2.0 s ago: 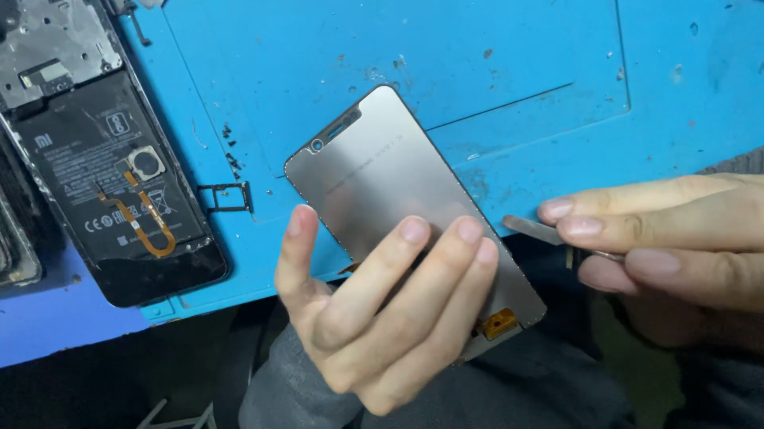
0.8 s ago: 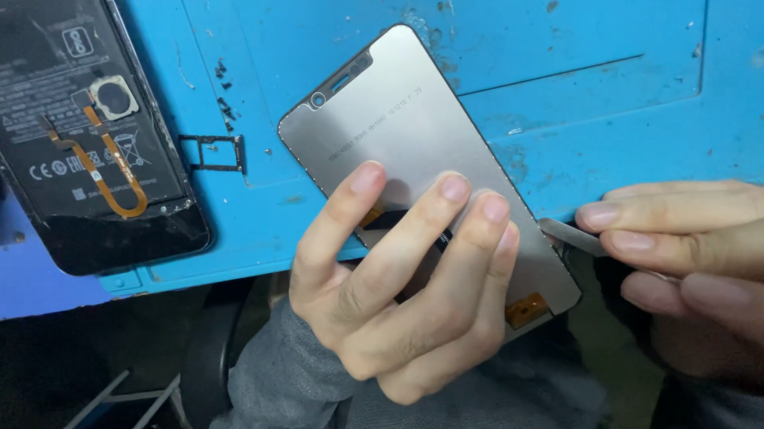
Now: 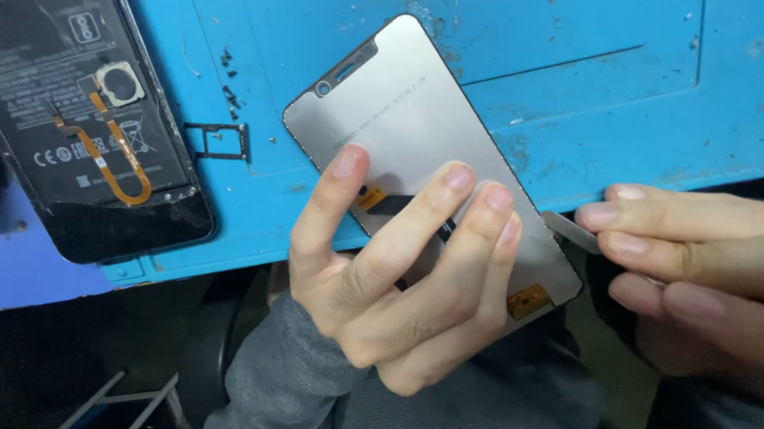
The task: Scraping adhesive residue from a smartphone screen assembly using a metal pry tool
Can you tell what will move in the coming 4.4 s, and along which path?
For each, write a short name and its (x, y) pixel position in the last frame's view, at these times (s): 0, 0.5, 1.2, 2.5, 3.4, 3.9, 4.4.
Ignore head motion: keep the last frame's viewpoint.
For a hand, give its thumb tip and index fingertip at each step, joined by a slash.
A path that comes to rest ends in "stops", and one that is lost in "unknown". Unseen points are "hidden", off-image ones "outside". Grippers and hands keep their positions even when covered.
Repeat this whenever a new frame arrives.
silver-backed smartphone screen assembly: (432, 193) (431, 189) (448, 191) (459, 194) stops
metal pry tool: (671, 288) (631, 276) (638, 301) (646, 288) (641, 289) (651, 299) (637, 275)
left hand: (500, 253)/(515, 241) (506, 245)/(519, 233) (515, 251)/(528, 245) (540, 246)/(531, 266) (542, 247)/(536, 268) (536, 255)/(536, 268) (536, 243)/(532, 269)
right hand: (610, 311)/(652, 281) (638, 323)/(619, 257) (634, 315)/(595, 247) (646, 333)/(605, 256) (641, 344)/(604, 277) (633, 356)/(632, 282) (652, 305)/(596, 233)

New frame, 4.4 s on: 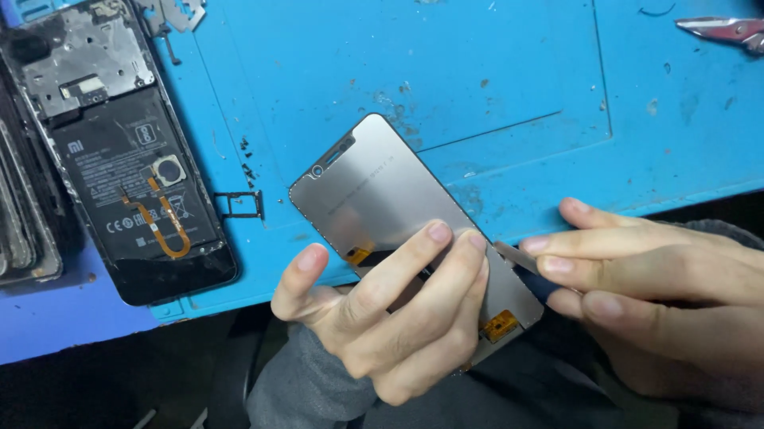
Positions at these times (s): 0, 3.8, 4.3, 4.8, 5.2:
silver-backed smartphone screen assembly: (417, 238) (408, 246) (412, 247) (415, 260) (410, 276)
metal pry tool: (585, 294) hidden (691, 282) (601, 250) (595, 235)
left hand: (468, 275)/(482, 295) (459, 276)/(475, 300) (458, 285)/(484, 281) (446, 326)/(470, 316) (448, 358)/(458, 346)

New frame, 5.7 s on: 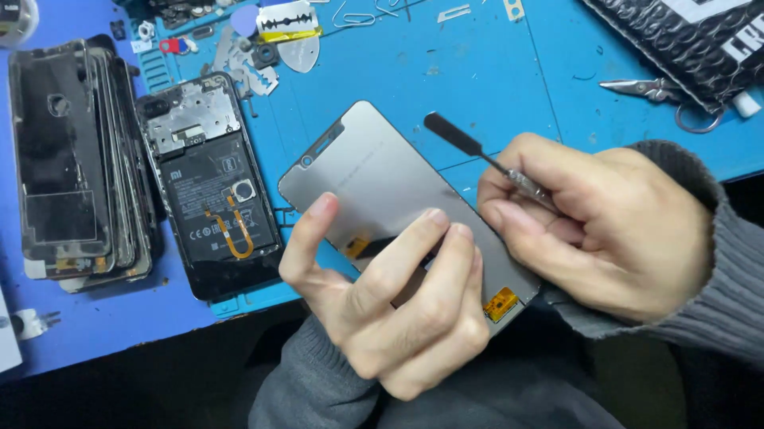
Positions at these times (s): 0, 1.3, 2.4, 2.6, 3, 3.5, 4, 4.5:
metal pry tool: (525, 184) (586, 116) (569, 197) (568, 197) (536, 213) (510, 214) (553, 202) (579, 177)
left hand: (465, 247)/(466, 297) (446, 263)/(468, 294) (456, 283)/(471, 289) (456, 284)/(473, 286) (464, 289)/(471, 294) (466, 284)/(471, 296) (451, 275)/(465, 292) (458, 269)/(469, 296)
right hand: (498, 215)/(496, 220) (567, 157)/(561, 186) (497, 233)/(497, 236) (498, 237)/(497, 240) (504, 234)/(510, 242) (509, 243)/(515, 235) (540, 237)/(545, 246) (523, 209)/(520, 159)

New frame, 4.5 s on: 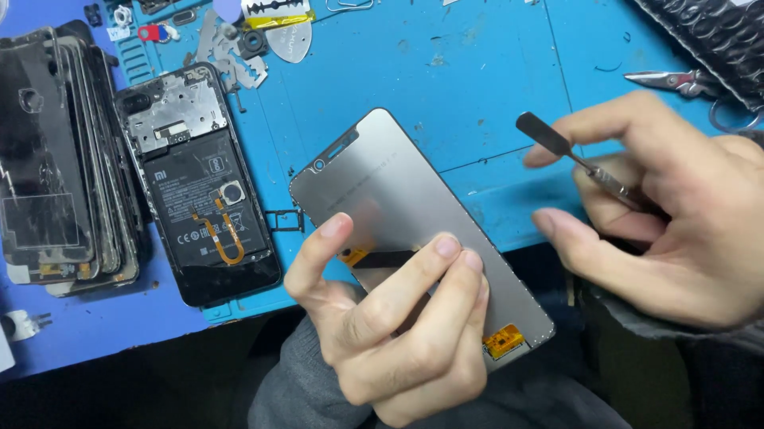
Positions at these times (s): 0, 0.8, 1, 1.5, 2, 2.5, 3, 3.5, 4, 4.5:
metal pry tool: (608, 180) (584, 204) (575, 208) (520, 215) (538, 212) (616, 210) (612, 160) (577, 200) (565, 197) (515, 202)
left hand: (468, 288)/(479, 314) (471, 312)/(484, 330) (468, 322)/(484, 319) (476, 332)/(477, 326) (466, 329)/(476, 331) (465, 307)/(468, 329) (463, 318)/(468, 334) (461, 335)/(475, 327) (472, 345)/(475, 332) (473, 339)/(476, 334)
right hand: (541, 214)/(540, 157) (499, 249)/(504, 259) (500, 245)/(507, 253) (509, 243)/(524, 245) (539, 257)/(546, 268) (588, 251)/(623, 283) (589, 163)/(627, 199) (498, 238)/(501, 246) (493, 226)/(507, 246) (502, 233)/(517, 236)

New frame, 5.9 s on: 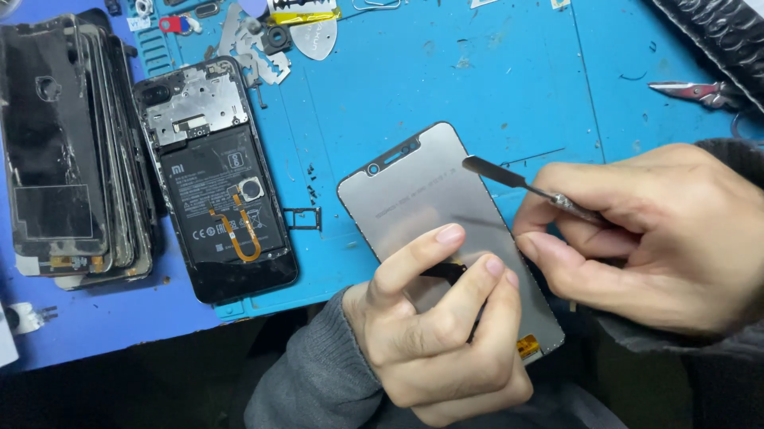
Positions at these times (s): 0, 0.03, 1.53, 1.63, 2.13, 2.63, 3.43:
silver-backed smartphone screen assembly: (450, 255) (450, 255) (465, 259) stops
metal pry tool: (565, 204) (562, 204) (662, 232) (656, 255) (602, 293) (596, 303) (596, 316)
left hand: (503, 351)/(499, 339) (504, 352)/(499, 340) (518, 285)/(506, 306) (514, 283)/(507, 302) (505, 278)/(503, 292) (501, 274)/(505, 293) (513, 272)/(511, 296)
right hand: (525, 235)/(535, 253) (527, 238)/(535, 252) (667, 230)/(647, 224) (625, 246)/(648, 240) (614, 304)/(559, 269) (606, 313)/(552, 268) (609, 333)/(557, 276)

